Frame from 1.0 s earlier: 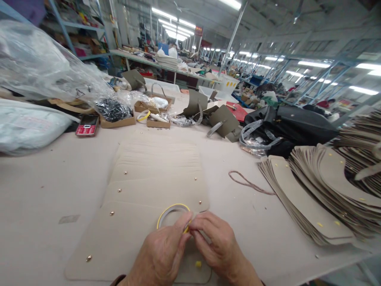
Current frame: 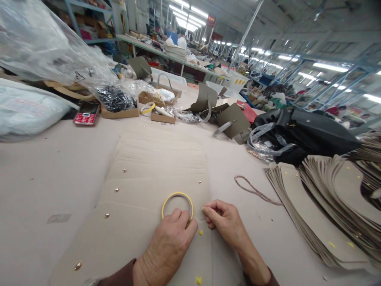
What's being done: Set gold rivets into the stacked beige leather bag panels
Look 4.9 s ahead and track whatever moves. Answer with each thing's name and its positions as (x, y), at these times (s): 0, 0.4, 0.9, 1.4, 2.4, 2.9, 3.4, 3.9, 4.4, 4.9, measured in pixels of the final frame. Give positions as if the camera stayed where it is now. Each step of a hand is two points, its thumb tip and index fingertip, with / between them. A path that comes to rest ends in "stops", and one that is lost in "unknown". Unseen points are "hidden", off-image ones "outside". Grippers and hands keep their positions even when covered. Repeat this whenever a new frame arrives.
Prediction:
yellow tape roll: (177, 209) (177, 209) (175, 206) (175, 213) (183, 215) (175, 207) (170, 217) (169, 208) (176, 215) (177, 204)
left hand: (189, 231)/(190, 232) (188, 233)/(189, 233) (184, 224)/(187, 228) (186, 228)/(196, 223) (192, 229)/(195, 239) (184, 227)/(188, 230) (175, 235)/(184, 237) (178, 226)/(185, 231) (189, 237)/(197, 223) (188, 220)/(190, 231)
right hand: (204, 207)/(203, 213) (204, 207)/(205, 205) (204, 207)/(202, 211) (206, 235)/(202, 238) (207, 210)/(206, 218) (202, 210)/(201, 216) (205, 213)/(201, 218) (201, 225)/(198, 230) (198, 231)/(190, 234) (198, 215)/(197, 222)

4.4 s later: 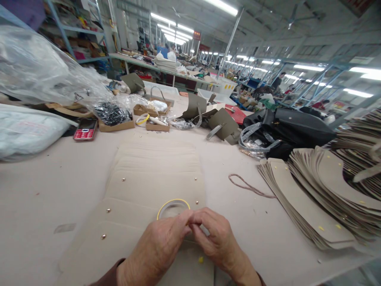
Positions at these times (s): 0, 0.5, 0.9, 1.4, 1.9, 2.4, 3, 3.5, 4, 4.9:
yellow tape roll: (174, 213) (174, 203) (175, 202) (170, 202) (168, 204) (170, 201) (174, 203) (172, 201) (175, 205) (170, 208)
left hand: (186, 231)/(193, 218) (185, 216)/(187, 227) (184, 213)/(188, 217) (179, 217)/(183, 221) (177, 216)/(183, 218) (179, 212)/(186, 215) (185, 215)/(192, 202) (184, 211)/(185, 222) (185, 221)/(186, 224) (176, 221)/(183, 223)
right hand: (194, 226)/(188, 229) (194, 212)/(194, 219) (198, 198)/(200, 205) (196, 200)/(196, 205) (198, 203)/(197, 209) (197, 221)/(198, 228) (195, 212)/(188, 215) (191, 210)/(192, 215) (198, 197)/(200, 204) (196, 200)/(195, 204)

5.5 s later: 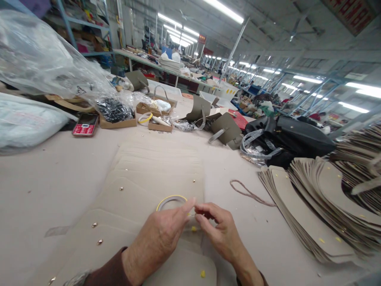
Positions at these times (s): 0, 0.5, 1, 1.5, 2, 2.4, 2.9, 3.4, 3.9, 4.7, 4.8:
yellow tape roll: (172, 208) (174, 206) (172, 203) (170, 202) (167, 200) (167, 198) (174, 202) (174, 202) (173, 203) stops
left hand: (185, 219)/(194, 204) (184, 217)/(188, 225) (182, 218)/(184, 222) (181, 218)/(183, 220) (179, 210)/(182, 213) (178, 209)/(183, 211) (185, 215)/(193, 199) (185, 212)/(187, 221) (183, 218)/(185, 221) (179, 219)/(185, 222) (177, 219)/(184, 221)
right hand: (199, 218)/(193, 214) (198, 219)/(191, 222) (200, 202)/(200, 208) (196, 203)/(195, 200) (196, 204)/(194, 209) (199, 220)/(197, 225) (195, 213)/(188, 215) (193, 210)/(193, 216) (197, 198)/(197, 204) (197, 202)/(195, 206) (196, 200)/(194, 205)

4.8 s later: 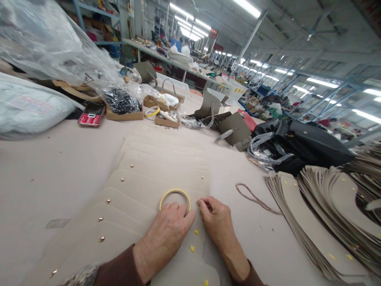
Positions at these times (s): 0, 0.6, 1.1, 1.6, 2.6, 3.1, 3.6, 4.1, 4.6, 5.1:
yellow tape roll: (175, 204) (177, 203) (178, 201) (185, 195) (178, 195) (180, 192) (185, 195) (183, 192) (181, 192) (179, 193)
left hand: (181, 220)/(188, 223) (189, 217)/(199, 202) (189, 216)/(191, 221) (197, 207)/(198, 217) (190, 210)/(190, 212) (190, 205)/(192, 212) (197, 208)/(204, 195) (193, 206)/(193, 215) (189, 209)/(191, 211) (187, 209)/(190, 212)
right hand: (201, 202)/(198, 206) (202, 215)/(197, 211) (202, 216)/(194, 219) (205, 201)/(204, 206) (205, 200)/(206, 203) (202, 205)/(201, 210) (204, 208)/(198, 204) (202, 204)/(200, 208) (203, 189)/(202, 195) (205, 191)/(205, 194)

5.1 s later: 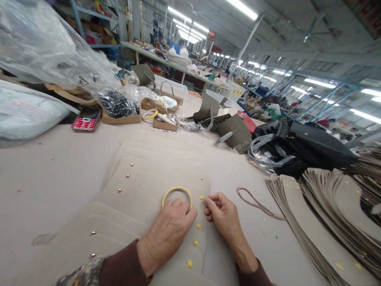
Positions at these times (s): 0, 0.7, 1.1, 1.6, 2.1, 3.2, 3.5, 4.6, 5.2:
yellow tape roll: (177, 201) (181, 198) (184, 201) (185, 197) (178, 189) (177, 195) (179, 197) (184, 196) (180, 193)
left hand: (186, 218)/(189, 221) (191, 212)/(201, 206) (194, 217)/(201, 205) (196, 212)/(195, 222) (188, 202)/(190, 206) (188, 209)/(189, 215) (192, 211)/(192, 215) (194, 210)/(196, 216) (189, 210)/(190, 213)
right hand: (205, 198)/(206, 201) (203, 213)/(199, 217) (204, 215)/(197, 216) (203, 209)/(202, 214) (207, 197)/(207, 201) (203, 221)/(202, 227) (201, 219)/(197, 223) (207, 214)/(201, 217) (205, 201)/(205, 207)

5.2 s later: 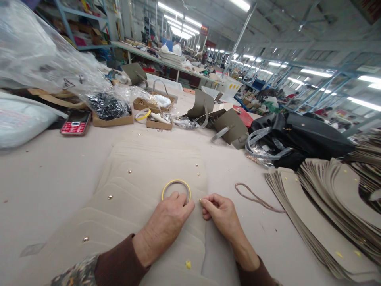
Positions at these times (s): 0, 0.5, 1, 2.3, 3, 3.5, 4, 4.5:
left hand: (185, 210)/(187, 212) (182, 211)/(186, 215) (183, 205)/(186, 210) (186, 207)/(187, 214) (185, 206)/(186, 207) (185, 200)/(187, 205) (188, 203)/(196, 188) (186, 200)/(188, 207)
right hand: (202, 200)/(202, 205) (202, 201)/(204, 198) (199, 203)/(197, 209) (205, 196)/(205, 201) (202, 198)/(204, 199) (200, 202)/(199, 208) (199, 201)/(193, 198) (198, 202)/(194, 205)

